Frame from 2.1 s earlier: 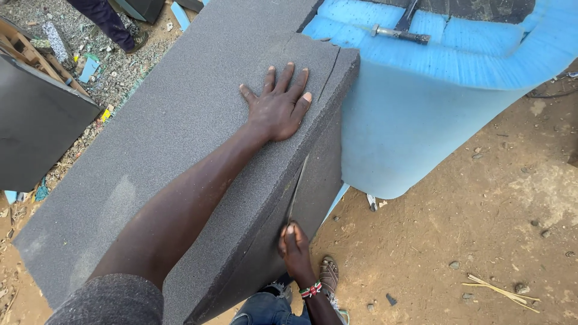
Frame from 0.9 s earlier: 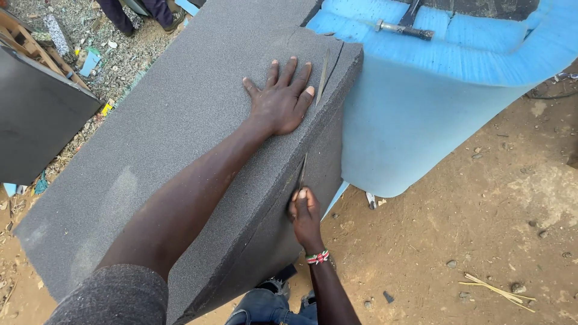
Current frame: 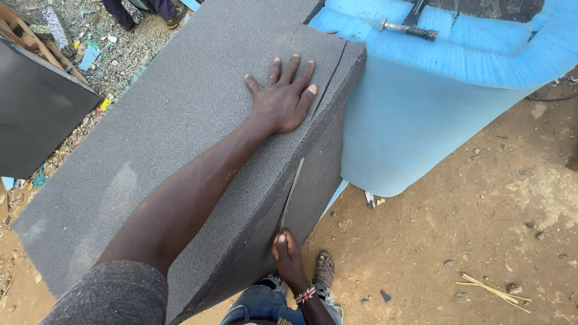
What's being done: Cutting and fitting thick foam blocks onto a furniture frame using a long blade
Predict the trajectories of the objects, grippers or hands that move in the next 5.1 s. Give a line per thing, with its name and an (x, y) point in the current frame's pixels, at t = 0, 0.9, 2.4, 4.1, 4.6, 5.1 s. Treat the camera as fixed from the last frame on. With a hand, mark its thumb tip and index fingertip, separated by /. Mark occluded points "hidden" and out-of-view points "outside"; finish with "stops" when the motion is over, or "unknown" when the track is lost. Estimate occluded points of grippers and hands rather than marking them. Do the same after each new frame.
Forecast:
long thin metal blade: (294, 183) (296, 175) (305, 130) (286, 217) (414, 218) outside
narrow dark grey foam strip: (340, 84) (340, 84) (340, 84) (340, 84) (356, 176) (358, 188)
left hand: (315, 86)/(312, 61) (313, 88)/(310, 63) (310, 87)/(310, 63) (316, 88)/(313, 63) (301, 187)/(297, 174) (307, 241)/(317, 220)
right hand: (281, 234)/(276, 245) (288, 222)/(281, 236) (293, 204)/(286, 215) (290, 265)/(291, 279) unknown

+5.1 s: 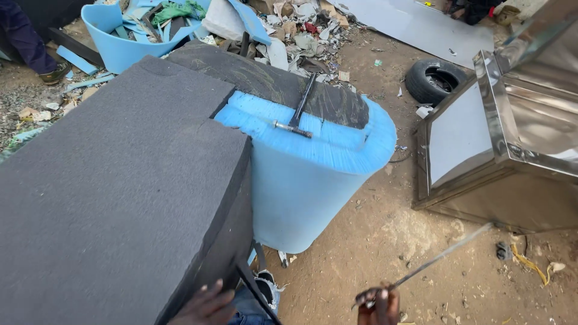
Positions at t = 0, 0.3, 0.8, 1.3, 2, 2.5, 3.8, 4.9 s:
long thin metal blade: (433, 260) (414, 114) (283, 49) (227, 79) (215, 62) (217, 73) (219, 80) (208, 128)
left hand: outside/(237, 305) (228, 237)/(187, 208) (257, 159)/(214, 141) (248, 150)/(225, 126) (247, 159)/(218, 133) (255, 196)/(199, 152) (235, 197)/(197, 162) (229, 218)/(181, 187)
right hand: (383, 291)/(381, 285) (359, 179)/(362, 174) (281, 83)/(280, 81) (243, 98)/(246, 99) (242, 95)/(244, 98) (241, 101)/(247, 103) (247, 104)/(249, 106) (237, 211)/(183, 175)

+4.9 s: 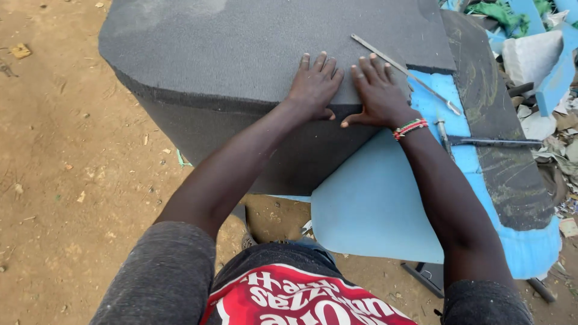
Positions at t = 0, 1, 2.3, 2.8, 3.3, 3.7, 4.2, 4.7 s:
left hand: (334, 122)/(343, 69) (333, 109)/(329, 58) unknown

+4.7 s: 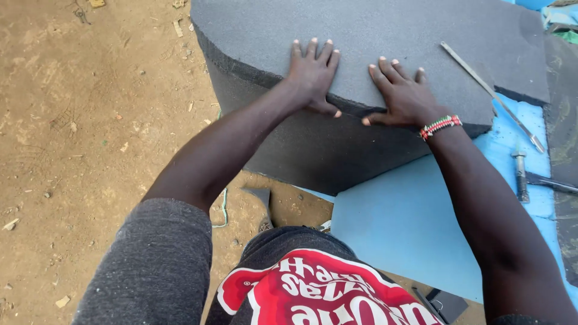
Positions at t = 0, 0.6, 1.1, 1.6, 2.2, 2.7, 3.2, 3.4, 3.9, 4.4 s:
left hand: (337, 120)/(339, 52) (353, 84)/(363, 66) (353, 128)/(364, 73) (321, 97)/(333, 44) (295, 96)/(308, 47) (286, 99)/(304, 45) (254, 90)/(265, 33) (259, 80)/(267, 36) (220, 85)/(254, 22) (240, 64)/(254, 30)
right hand: (361, 124)/(368, 67) (368, 115)/(383, 71) (364, 114)/(387, 68) (361, 121)/(386, 70) (312, 105)/(326, 48) (301, 104)/(325, 49) (261, 93)/(275, 40) (273, 86)/(278, 44) (245, 96)/(271, 34) (249, 56)/(250, 34)

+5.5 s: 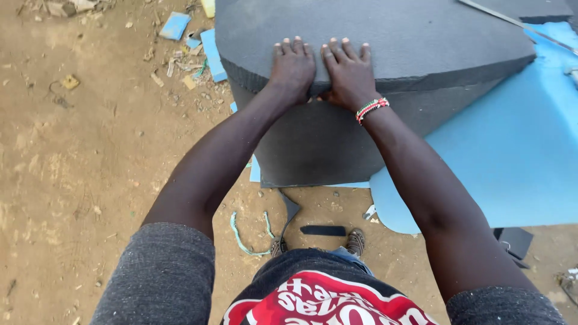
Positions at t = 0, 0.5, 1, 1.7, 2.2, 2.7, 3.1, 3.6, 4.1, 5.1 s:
left hand: (309, 100)/(307, 40) (342, 119)/(336, 53) (385, 76)/(394, 58) (385, 104)/(392, 55) (389, 105)/(390, 55) (342, 117)/(361, 68) (257, 107)/(277, 51) (251, 115)/(263, 42) (221, 106)/(261, 56) (233, 103)/(267, 59)
right hand: (319, 100)/(324, 44) (398, 115)/(412, 48) (419, 68)/(417, 53) (394, 107)/(416, 55) (474, 89)/(490, 43) (488, 87)/(499, 45) (372, 123)/(405, 48) (252, 118)/(266, 45) (244, 118)/(271, 46) (252, 117)/(276, 54)

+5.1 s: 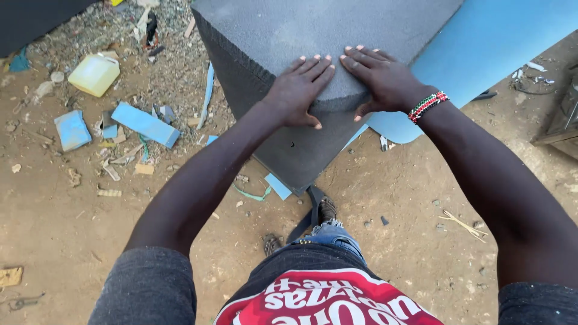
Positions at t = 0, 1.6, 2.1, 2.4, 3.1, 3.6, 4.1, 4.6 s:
long thin metal blade: outside outside outside outside (392, 62) (351, 118) (321, 106) (318, 108)
left hand: (323, 130)/(336, 69) (328, 109)/(310, 102) (348, 113)/(324, 112) (345, 124)/(333, 121) (345, 124)/(353, 118) (308, 105)/(302, 100) (321, 104)/(329, 115) (322, 109)/(324, 112)
right hand: (354, 127)/(342, 58) outside outside outside (401, 128)/(391, 121) (402, 112)/(399, 116) (368, 121)/(371, 123) (362, 118)/(365, 122)

